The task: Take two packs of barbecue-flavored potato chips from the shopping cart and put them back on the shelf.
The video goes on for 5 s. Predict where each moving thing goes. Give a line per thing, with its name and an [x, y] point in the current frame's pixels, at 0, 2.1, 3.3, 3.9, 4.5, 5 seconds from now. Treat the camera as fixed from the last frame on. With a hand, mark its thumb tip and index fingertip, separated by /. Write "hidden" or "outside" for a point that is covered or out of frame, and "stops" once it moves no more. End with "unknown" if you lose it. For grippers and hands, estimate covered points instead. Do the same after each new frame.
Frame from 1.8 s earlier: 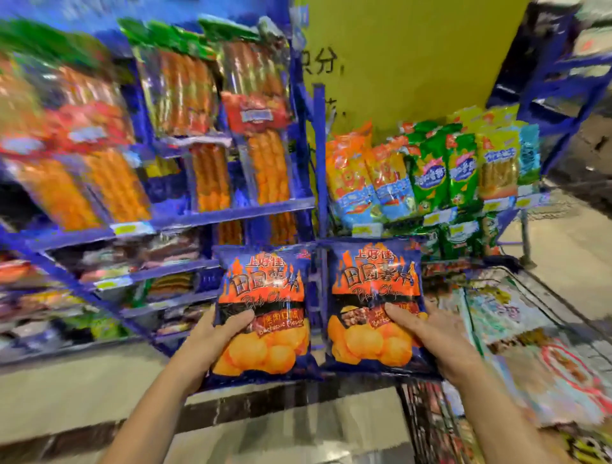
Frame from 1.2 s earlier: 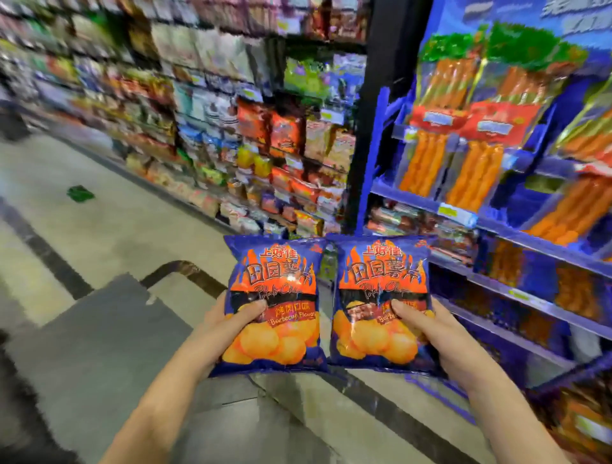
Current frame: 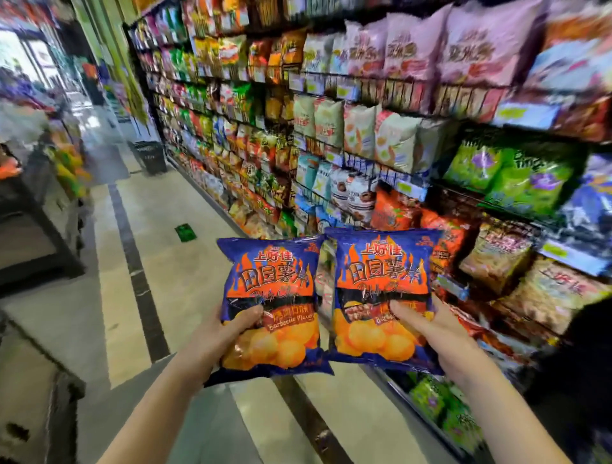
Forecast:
blue barbecue potato chip bag: [273, 308] outside outside outside outside outside
blue barbecue potato chip bag: [382, 297] outside outside outside outside outside
left hand: [267, 306]/[261, 297] outside outside outside outside outside
right hand: [392, 309]/[392, 288] outside outside outside outside outside

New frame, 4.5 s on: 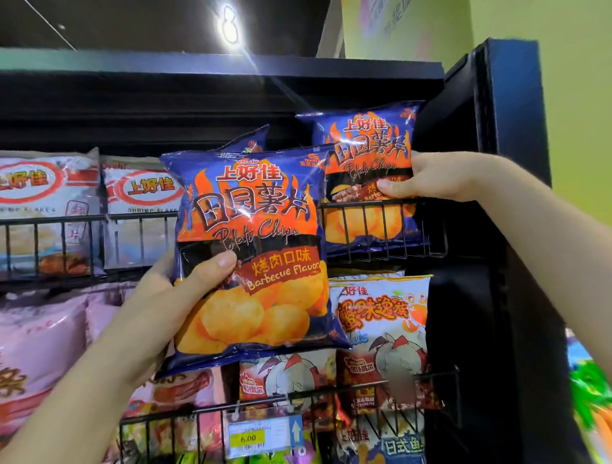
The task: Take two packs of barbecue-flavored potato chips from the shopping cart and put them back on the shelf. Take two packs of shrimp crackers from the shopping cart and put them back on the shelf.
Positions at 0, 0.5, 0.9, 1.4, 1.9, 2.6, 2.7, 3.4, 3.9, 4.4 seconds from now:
blue barbecue potato chip bag: [251, 256] [238, 266] [245, 186] [209, 90] [236, 160] [248, 190] [248, 191] [241, 182] hidden hidden
left hand: [233, 286]/[239, 249] [222, 289]/[223, 248] [225, 194]/[225, 176] [199, 118]/[183, 92] [221, 170]/[189, 135] [244, 198]/[217, 166] [244, 198]/[215, 164] [306, 257]/[297, 194] outside unknown
right hand: [371, 189]/[373, 172] [374, 192]/[398, 172] [328, 172]/[349, 145] [239, 96]/[268, 79] [257, 156]/[281, 151] [292, 182]/[286, 177] [287, 183]/[283, 178] [342, 251]/[342, 188] outside unknown

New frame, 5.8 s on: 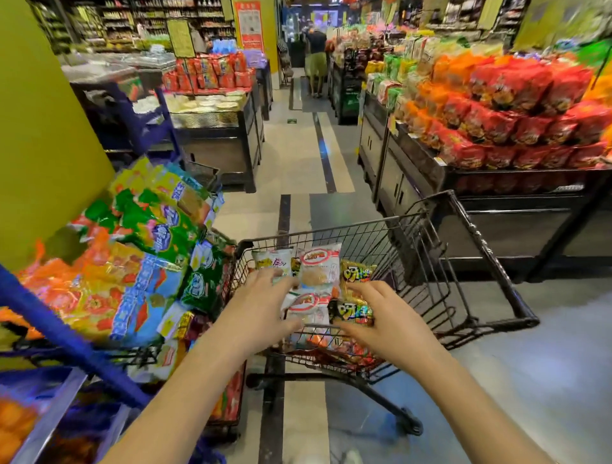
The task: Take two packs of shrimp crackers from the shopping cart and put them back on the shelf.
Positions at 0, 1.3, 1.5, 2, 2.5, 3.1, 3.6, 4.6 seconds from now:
white Oishi shrimp flakes bag: [310, 318] [310, 318] [310, 320] [307, 329] [322, 321] [363, 305] [371, 294] [330, 229]
white Oishi shrimp flakes bag: [318, 269] [318, 269] [318, 269] [318, 269] [318, 269] [319, 269] [321, 275] [261, 241]
left hand: [306, 318]/[301, 274] [309, 272]/[304, 259] [306, 282]/[302, 269] [302, 291]/[295, 278] [308, 281]/[301, 271] [320, 269]/[305, 268] [327, 272]/[314, 277] [264, 230]/[250, 229]
right hand: [338, 320]/[347, 277] [323, 283]/[328, 271] [314, 307]/[327, 310] [298, 328]/[321, 321] [320, 315]/[334, 307] [361, 299]/[367, 295] [369, 282]/[377, 283] [332, 214]/[332, 214]

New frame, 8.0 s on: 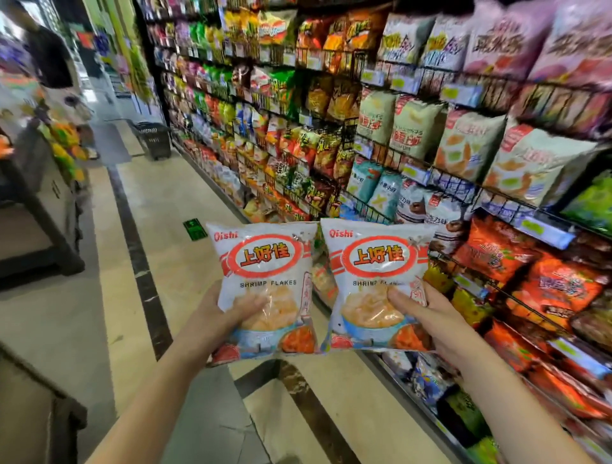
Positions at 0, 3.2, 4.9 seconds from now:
white Oishi shrimp flakes bag: [378, 285] outside outside
white Oishi shrimp flakes bag: [265, 291] outside outside
left hand: [268, 296]/[261, 278] outside outside
right hand: [392, 292]/[386, 275] outside outside

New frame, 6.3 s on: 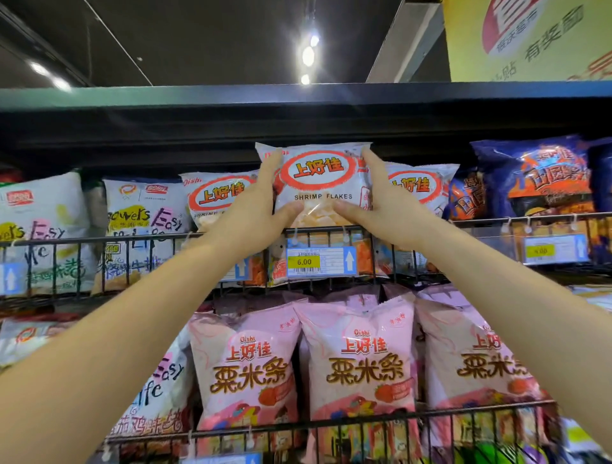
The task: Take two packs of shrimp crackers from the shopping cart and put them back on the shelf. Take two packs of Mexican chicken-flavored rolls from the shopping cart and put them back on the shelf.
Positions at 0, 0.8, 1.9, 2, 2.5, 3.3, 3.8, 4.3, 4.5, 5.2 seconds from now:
left hand: [301, 203]/[279, 148] [305, 213]/[290, 165] unknown
right hand: [335, 204]/[364, 149] [342, 211]/[358, 165] unknown

